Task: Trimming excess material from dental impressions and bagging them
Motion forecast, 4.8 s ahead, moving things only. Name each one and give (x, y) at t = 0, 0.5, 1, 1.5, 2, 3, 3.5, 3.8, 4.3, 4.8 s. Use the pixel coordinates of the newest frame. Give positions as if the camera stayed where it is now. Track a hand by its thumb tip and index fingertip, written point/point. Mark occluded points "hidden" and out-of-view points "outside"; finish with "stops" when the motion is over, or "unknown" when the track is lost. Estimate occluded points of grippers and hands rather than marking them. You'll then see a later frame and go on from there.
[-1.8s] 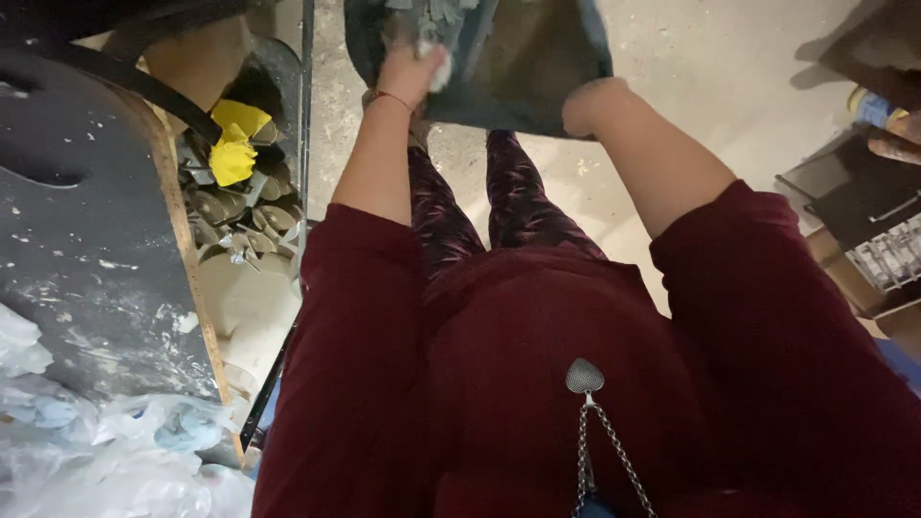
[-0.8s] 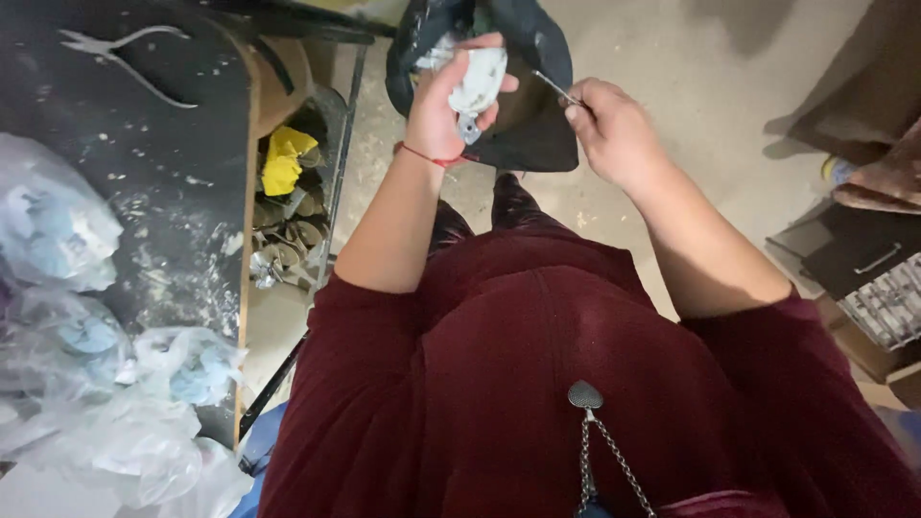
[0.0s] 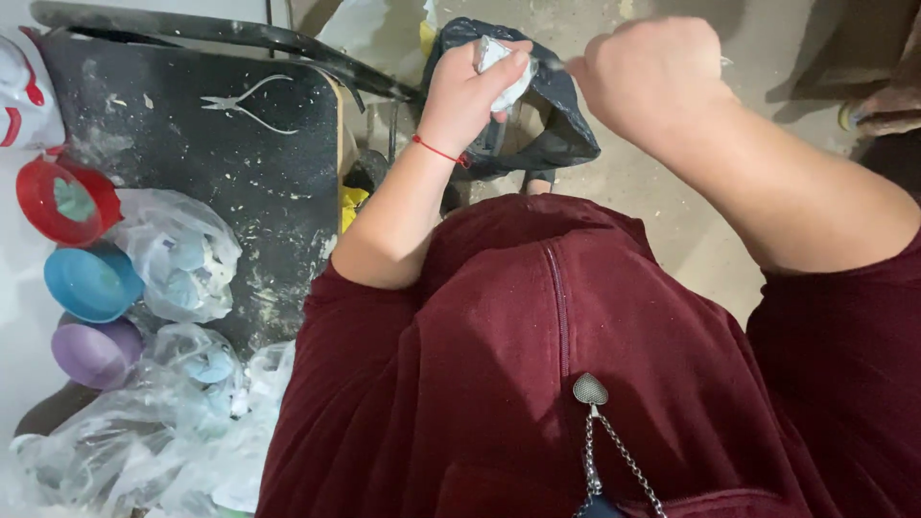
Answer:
thin metal knife: (558, 65) (559, 87) (528, 127) hidden hidden hidden (551, 91) (547, 80) (536, 52) (570, 63)
metal impression tray: (507, 83) (519, 79) (500, 120) (512, 142) (477, 121) (477, 89) (477, 89) (477, 89) (477, 74) (497, 59)
white lump of impression material: (505, 72) (519, 76) (502, 110) (515, 132) (570, 105) hidden hidden hidden hidden hidden
left hand: (521, 58)/(532, 51) (548, 87)/(531, 105) (497, 81)/(527, 79) (518, 106)/(540, 111) (471, 97)/(487, 100) (450, 98)/(433, 120) (479, 94)/(458, 89) (484, 129)/(467, 162) (448, 40)/(501, 44) (508, 50)/(506, 20)
right hand: (584, 66)/(616, 88) (610, 97)/(606, 111) (535, 128)/(565, 145) (532, 154)/(547, 156) (558, 113)/(587, 142) (578, 108)/(577, 109) (573, 92)/(565, 78) (569, 77)/(574, 84) (549, 65)/(544, 64) (570, 81)/(588, 82)

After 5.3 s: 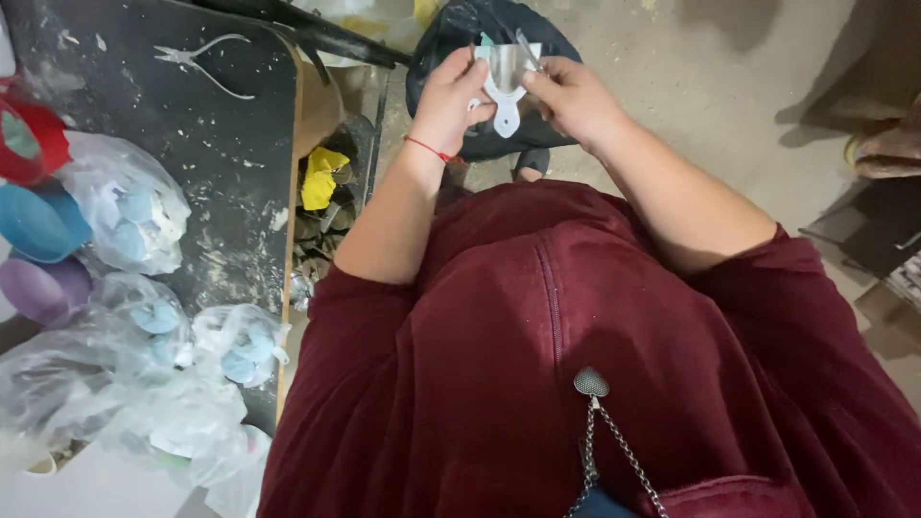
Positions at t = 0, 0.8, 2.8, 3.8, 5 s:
thin metal knife: (528, 50) (499, 25) hidden (333, 138) (166, 130)
metal impression tray: (505, 81) (487, 75) hidden hidden hidden
left hand: (486, 63)/(495, 56) (447, 64)/(465, 70) (491, 29)/(471, 34) (444, 373)/(439, 370) (164, 194)/(133, 177)
right hand: (525, 72)/(529, 81) (489, 57)/(498, 69) unknown

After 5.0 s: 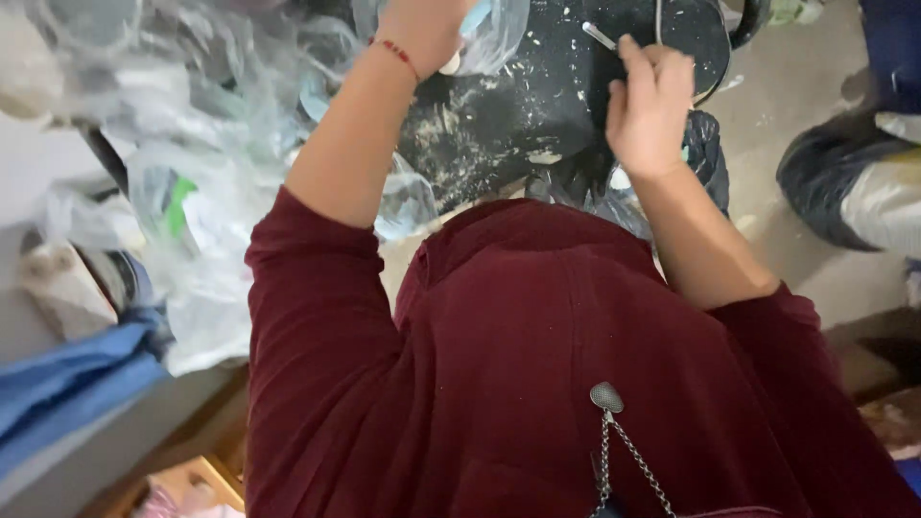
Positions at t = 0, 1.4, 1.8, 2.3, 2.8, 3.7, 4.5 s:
thin metal knife: (604, 39) hidden hidden hidden hidden (700, 119) (700, 119)
white perforated impression tray: hidden (633, 183) (706, 129) (575, 97) (697, 122) (788, 260) (815, 271)
light blue dental impression: (473, 19) (603, 160) (589, 142) (514, 79) (507, 106) stops
white plaster teeth cast: hidden (615, 165) (592, 147) (516, 85) (508, 107) stops
left hand: (471, 38)/outside (616, 185)/(618, 121) (583, 162)/(601, 93) (520, 110)/(512, 40) (505, 132)/(499, 73) (754, 252)/(733, 231) (808, 272)/(783, 273)
right hand: (626, 76)/(632, 37) (627, 189)/(626, 157) (749, 100)/(724, 107) (600, 97)/(596, 93) (755, 118)/(704, 109) (791, 281)/(798, 270) (787, 284)/(847, 267)

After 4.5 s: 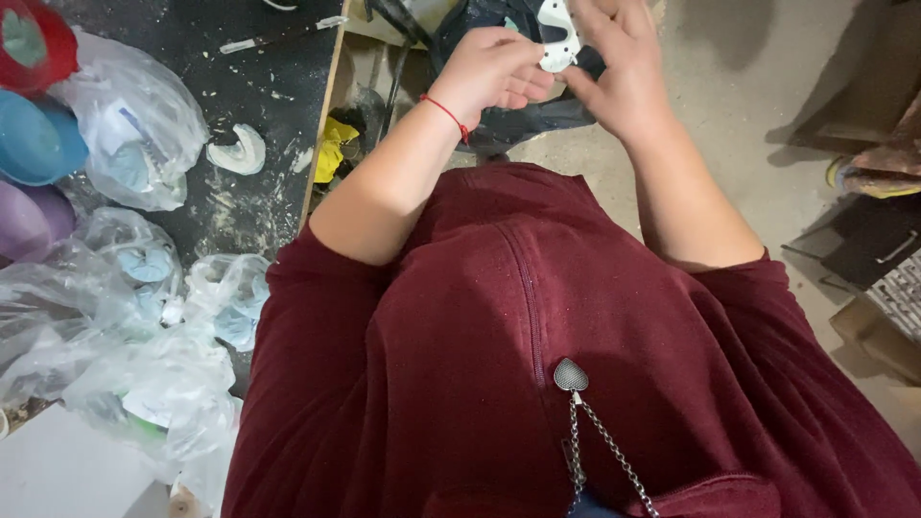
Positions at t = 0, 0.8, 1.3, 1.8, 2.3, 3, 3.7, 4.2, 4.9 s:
white perforated impression tray: (558, 35) (560, 47) outside hidden hidden hidden hidden hidden hidden
light blue dental impression: (239, 151) (239, 151) (239, 151) (239, 151) (245, 157) (200, 147) (191, 142) (198, 152) (212, 153)
white plaster teeth cast: (242, 151) (242, 151) (242, 151) (242, 151) (250, 156) (206, 143) (200, 147) (206, 155) (218, 155)
left hand: (544, 45)/(545, 63) (556, 58)/(544, 61) (430, 80)/(428, 108) (206, 179)/(203, 183) (229, 180)/(199, 165) (242, 163)/(170, 119) (229, 155)/(159, 119) (222, 171)/(160, 137) (250, 157)/(188, 123)
right hand: (564, 67)/(569, 5) (571, 45)/(568, 51) (502, 18)/(501, 6) (253, 15)/(266, 19) (270, 170)/(237, 150) (209, 143)/(202, 135) (195, 145)/(151, 91) (223, 163)/(181, 118) (214, 177)/(192, 133)

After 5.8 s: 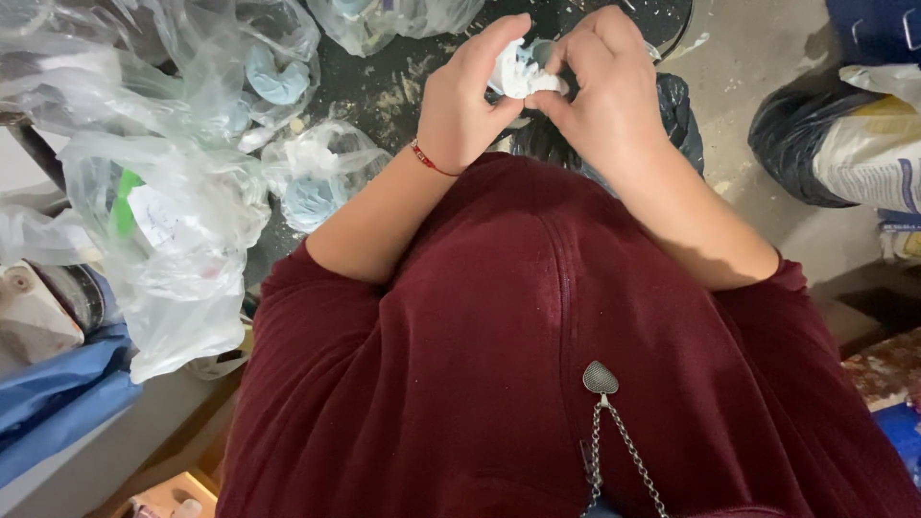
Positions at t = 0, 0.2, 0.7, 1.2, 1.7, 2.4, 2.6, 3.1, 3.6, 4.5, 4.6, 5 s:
light blue dental impression: (518, 68) (514, 62) (485, 32) (537, 54) (525, 101) (520, 112) (520, 110) (513, 85) (517, 68) (509, 77) (503, 84) (503, 85)
white plaster teeth cast: (512, 75) (504, 66) (478, 35) (532, 57) (534, 111) (530, 109) (528, 110) (520, 74) (510, 52) (506, 67) (512, 82) (510, 91)
small white plaster fragment: (548, 83) (544, 83) (622, 90) hidden hidden hidden hidden hidden hidden hidden hidden hidden
left hand: (526, 90)/(521, 27) (531, 88)/(505, 19) (512, 72)/outside (545, 103)/(529, 11) (531, 133)/(549, 60) (524, 120)/(538, 70) (524, 121)/(539, 71) (515, 81)/(536, 57) (513, 73)/(516, 27) (510, 115)/(512, 25) (512, 128)/(517, 37) (522, 124)/(524, 43)
right hand: (532, 94)/(558, 69) (531, 97)/(562, 72) (595, 104)/(629, 69) (665, 141)/(664, 124) (531, 155)/(522, 97) (524, 137)/(526, 92) (523, 120)/(529, 95) (520, 76)/(516, 58) (560, 2)/(548, 50) (532, 87)/(530, 30) (511, 139)/(501, 56) (503, 126)/(492, 80)

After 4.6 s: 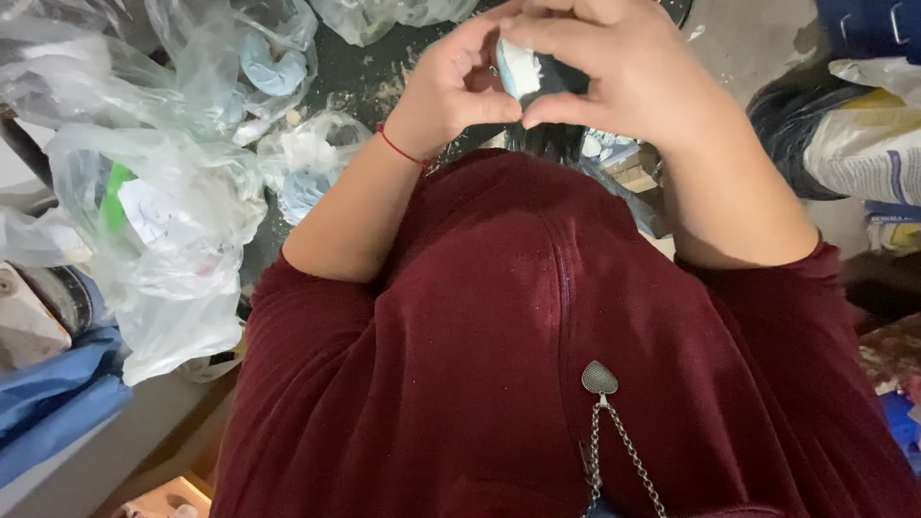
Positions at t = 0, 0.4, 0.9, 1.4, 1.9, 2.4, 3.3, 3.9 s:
light blue dental impression: (514, 68) (513, 70) (512, 60) (508, 50) (519, 64) (529, 65) outside (400, 4)
white plaster teeth cast: (522, 66) (520, 75) (518, 63) (512, 48) (542, 32) (715, 37) hidden hidden
left hand: (521, 115)/(526, 20) (531, 110)/(534, 27) (531, 96)/(522, 27) (533, 86)/(516, 22) (534, 101)/(518, 17) (533, 114)/(524, 13) (502, 37)/outside (435, 47)/outside
right hand: (524, 123)/(513, 38) (515, 111)/(503, 64) (533, 67)/(514, 47) (538, 49)/(513, 35) (581, 5)/(573, 34) outside/(727, 26) (648, 85)/(652, 88) (566, 51)/(556, 39)

